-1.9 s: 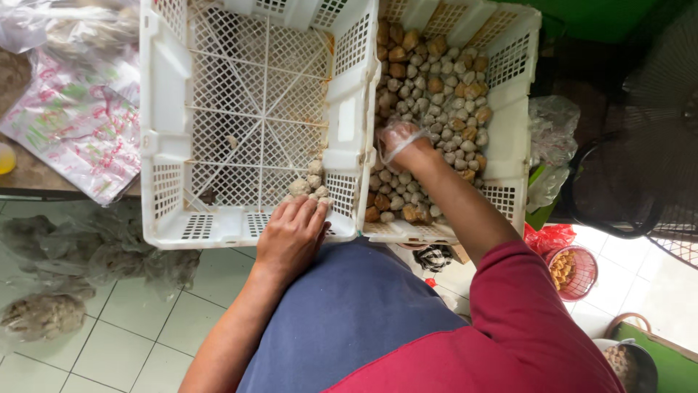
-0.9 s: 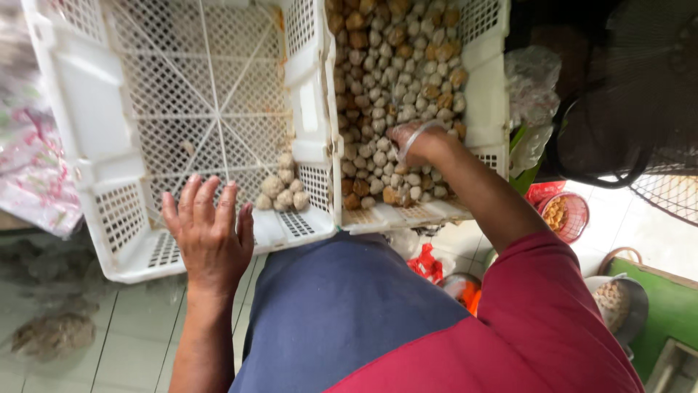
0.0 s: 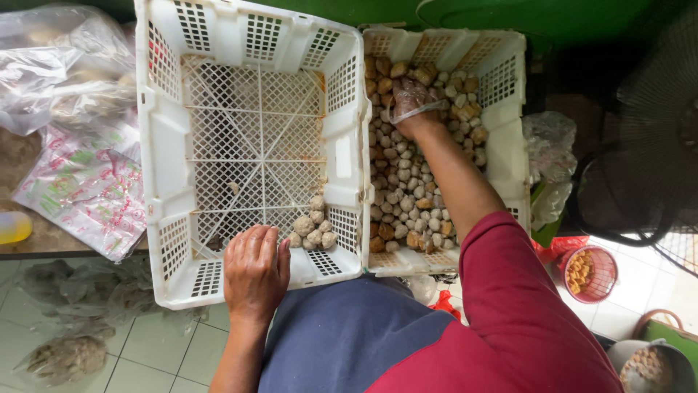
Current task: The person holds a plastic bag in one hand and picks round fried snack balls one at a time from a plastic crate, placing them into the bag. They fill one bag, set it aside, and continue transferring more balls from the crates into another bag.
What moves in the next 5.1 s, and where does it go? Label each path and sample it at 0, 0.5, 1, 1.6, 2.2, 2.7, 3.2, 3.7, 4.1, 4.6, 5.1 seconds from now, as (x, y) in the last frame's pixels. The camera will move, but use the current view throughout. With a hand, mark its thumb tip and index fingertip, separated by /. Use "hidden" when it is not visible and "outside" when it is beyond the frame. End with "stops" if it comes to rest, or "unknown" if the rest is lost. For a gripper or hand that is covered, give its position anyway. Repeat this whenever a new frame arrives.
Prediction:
right hand: (391, 104)/(392, 81) (402, 150)/(403, 137) (448, 194)/(443, 189) (410, 129)/(411, 123) (380, 237)/(368, 230) (402, 180)/(401, 170) (358, 107)/(359, 92) (375, 158)/(378, 150) (408, 215)/(391, 182) (417, 154)/(413, 136) (383, 115)/(379, 111)

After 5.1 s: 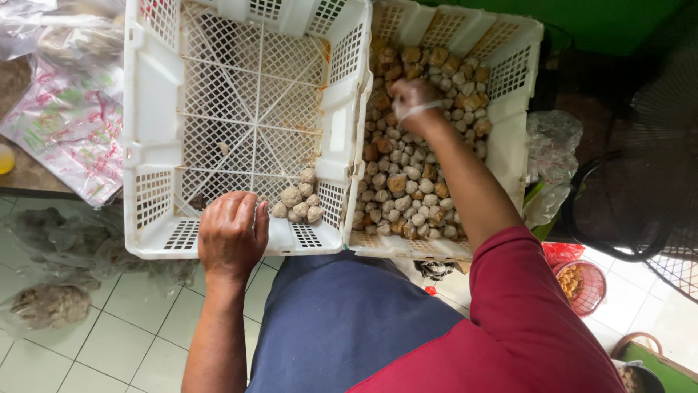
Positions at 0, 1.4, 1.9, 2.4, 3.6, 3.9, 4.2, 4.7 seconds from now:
left hand: (263, 204)/(253, 197) (283, 210)/(269, 201) (282, 212)/(269, 204) (273, 208)/(260, 196) stops
right hand: (389, 95)/(386, 91) (383, 157)/(381, 143) (378, 128)/(380, 120) (397, 190)/(388, 184) (441, 182)/(428, 165) (444, 160)/(444, 155) (451, 200)/(452, 193) (460, 190)/(462, 182)

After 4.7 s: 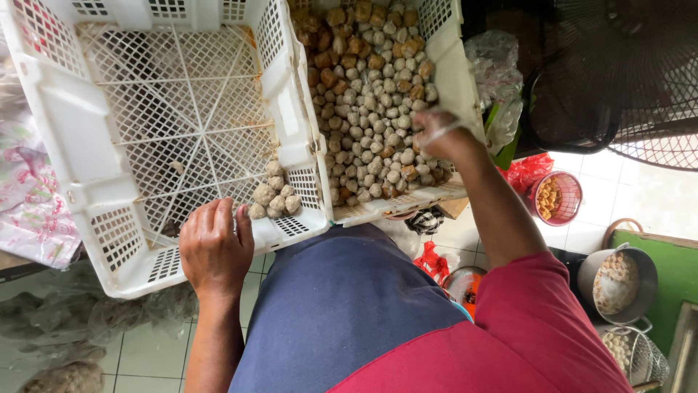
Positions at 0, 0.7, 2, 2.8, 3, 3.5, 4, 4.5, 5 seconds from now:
right hand: (420, 136)/(419, 128) (424, 130)/(419, 115) (404, 102)/(402, 100) (350, 54)/(349, 36) (399, 48)/(407, 13) (376, 39)/(375, 25) (354, 200)/(348, 196) (350, 181)/(340, 172) (407, 189)/(401, 179)

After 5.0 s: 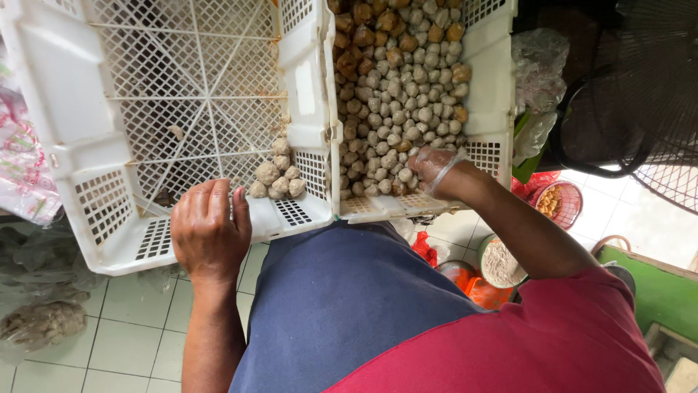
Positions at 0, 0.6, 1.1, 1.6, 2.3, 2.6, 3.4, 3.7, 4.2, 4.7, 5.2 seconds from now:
golden fried tofu cube: hidden hidden hidden hidden (428, 184) (421, 183) (420, 92) (387, 27) stops
brown fried snack piece: (460, 114) (460, 114) (460, 114) (460, 114) (460, 114) (460, 114) (460, 114) (460, 114) (428, 96) hidden hidden
right hand: (420, 185)/(416, 173) (398, 154)/(396, 142) (398, 117)/(397, 115) (404, 187)/(403, 186) (419, 168)/(418, 154) (421, 175)/(419, 169) (422, 93)/(424, 70) (414, 150)/(413, 132) (426, 111)/(422, 89) (447, 128)/(444, 117) (448, 133)/(435, 116)

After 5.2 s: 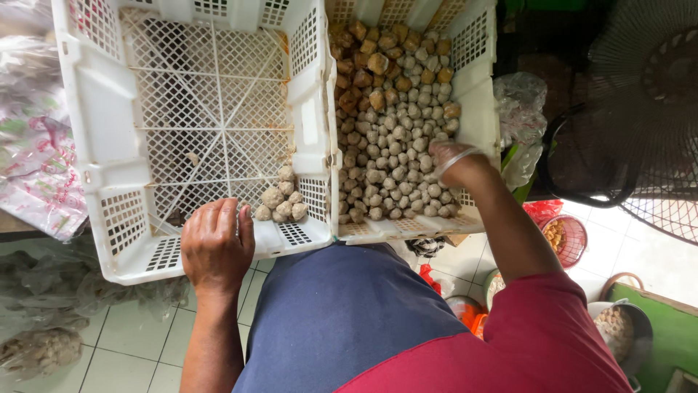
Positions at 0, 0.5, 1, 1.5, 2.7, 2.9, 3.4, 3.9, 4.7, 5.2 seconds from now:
brown fried snack piece: (452, 110) (449, 110) (439, 87) hidden hidden hidden hidden hidden hidden hidden
right hand: (444, 165)/(431, 150) (449, 124)/(447, 107) (435, 89)/(433, 90) (381, 153)/(386, 125) (414, 166)/(412, 162) (415, 170)/(405, 162) (414, 176)/(406, 170) (396, 93)/(394, 85) (393, 152)/(384, 137) (450, 92)/(451, 87)

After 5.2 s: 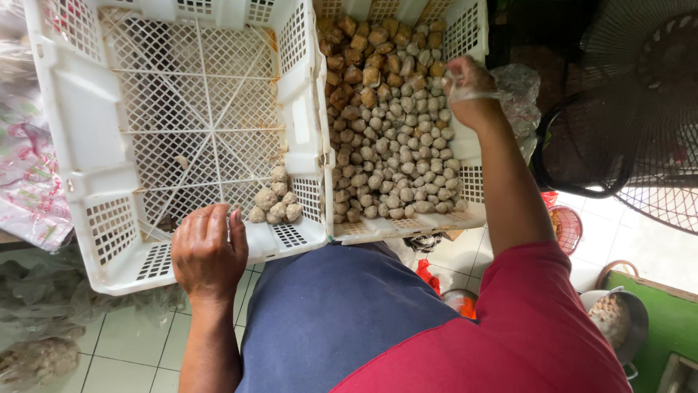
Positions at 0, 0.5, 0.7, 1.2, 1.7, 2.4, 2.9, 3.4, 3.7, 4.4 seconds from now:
left hand: (235, 211)/(224, 206) (231, 211)/(220, 207) (231, 211)/(220, 207) (233, 210)/(223, 206) (232, 210)/(221, 205) (230, 210)/(218, 205) (227, 208)/(216, 206) (228, 207)/(217, 204) (226, 207)/(214, 202) (224, 206)/(210, 201)
right hand: (443, 85)/(443, 80) (429, 132)/(426, 126) (427, 136)/(424, 131) (441, 77)/(452, 63) (422, 140)/(415, 129) (385, 148)/(392, 141) (347, 140)/(335, 122) (375, 142)/(382, 152) (359, 137)/(356, 133) (347, 114)/(335, 100)

